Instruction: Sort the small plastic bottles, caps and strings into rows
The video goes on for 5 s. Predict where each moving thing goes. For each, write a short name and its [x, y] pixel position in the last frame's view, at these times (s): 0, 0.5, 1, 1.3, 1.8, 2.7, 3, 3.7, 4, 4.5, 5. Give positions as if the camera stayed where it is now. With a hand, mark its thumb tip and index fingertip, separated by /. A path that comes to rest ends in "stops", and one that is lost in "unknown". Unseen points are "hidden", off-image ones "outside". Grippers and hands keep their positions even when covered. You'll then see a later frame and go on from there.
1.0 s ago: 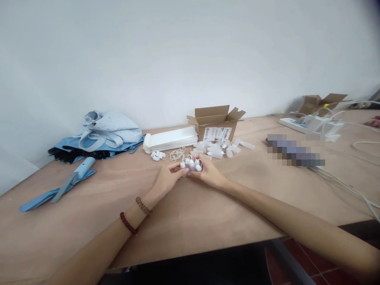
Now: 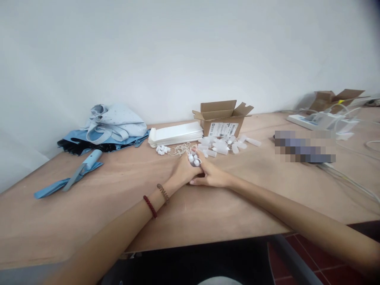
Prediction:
left hand: [202, 169]/[198, 157] [198, 164]/[195, 160] [207, 166]/[195, 153] [204, 160]/[189, 145] [200, 159]/[197, 151] [200, 163]/[191, 172] [195, 162]/[189, 172] [195, 162]/[192, 171] [196, 162]/[192, 172] [196, 163]/[194, 171] [196, 162]/[195, 172]
right hand: [190, 186]/[188, 150] [196, 174]/[195, 152] [193, 170]/[193, 158] [191, 177]/[189, 165] [194, 169]/[194, 158] [197, 165]/[200, 159] [198, 165]/[196, 157] stops

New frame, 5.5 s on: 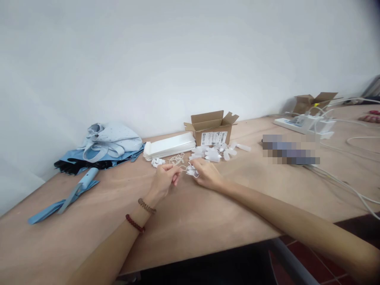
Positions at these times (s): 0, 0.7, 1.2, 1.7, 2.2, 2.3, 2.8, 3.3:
left hand: [181, 169]/[178, 177] [183, 171]/[183, 176] [191, 175]/[188, 181] [188, 173]/[186, 179] [186, 170]/[184, 173] [189, 169]/[187, 172] [185, 167]/[184, 172] [181, 163]/[180, 170]

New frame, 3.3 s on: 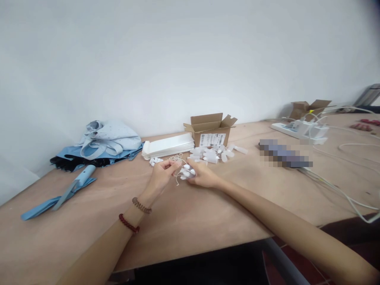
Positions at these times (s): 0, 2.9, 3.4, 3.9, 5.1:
bunch of small white plastic bottles: [187, 172] [191, 161] [179, 160] [184, 168] [184, 169]
left hand: [180, 162]/[178, 169] [199, 171]/[196, 165] [186, 168]/[187, 164] unknown

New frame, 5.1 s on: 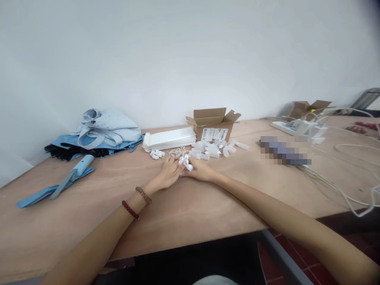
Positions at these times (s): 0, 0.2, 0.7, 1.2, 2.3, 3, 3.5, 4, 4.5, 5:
left hand: [184, 163]/[185, 167] [185, 162]/[186, 157] [186, 160]/[187, 162] [182, 162]/[182, 162] [181, 165]/[180, 168] [174, 157]/[172, 162] [181, 161]/[180, 161] [178, 160]/[176, 166] [176, 160]/[173, 165] [178, 161]/[173, 167]
right hand: [180, 175]/[180, 161] [181, 171]/[180, 160] [183, 169]/[184, 159] [186, 168]/[188, 158] [186, 170]/[187, 160] [185, 171]/[186, 158] [186, 171]/[186, 160] [183, 174]/[185, 164] [182, 174]/[182, 161] [184, 172]/[183, 158]

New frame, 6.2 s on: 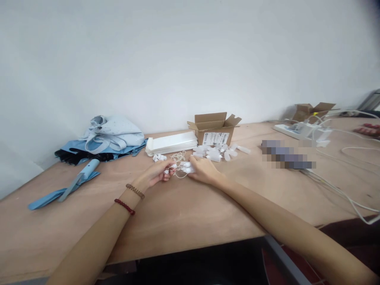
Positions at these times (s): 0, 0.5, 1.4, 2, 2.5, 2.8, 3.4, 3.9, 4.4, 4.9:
handful of white caps with strings: [170, 169] [164, 164] [175, 165] [174, 166] [175, 166] [175, 166] [176, 166] [175, 165] stops
left hand: [178, 163]/[173, 168] [171, 155]/[172, 159] [185, 164]/[185, 166] [184, 163]/[184, 167] [184, 162]/[179, 172] [185, 164]/[183, 166] [185, 163]/[183, 166] [185, 161]/[182, 168] [182, 158]/[178, 168] [185, 166]/[184, 164]

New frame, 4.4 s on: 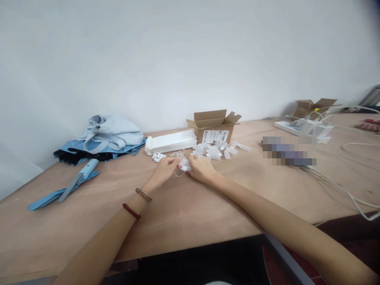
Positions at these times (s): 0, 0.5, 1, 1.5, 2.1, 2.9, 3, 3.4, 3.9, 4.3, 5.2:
handful of white caps with strings: [174, 163] [173, 162] [177, 168] [178, 169] [179, 172] [174, 169] [172, 170] [171, 164] [175, 167] hidden hidden
left hand: [181, 157]/[178, 167] [185, 165]/[184, 163] [189, 169]/[187, 170] [189, 165]/[185, 172] [187, 163]/[185, 175] [180, 160]/[181, 165] [182, 161]/[180, 165] [184, 164]/[183, 162] [185, 167]/[184, 167] [185, 164]/[182, 173] [185, 165]/[182, 169]

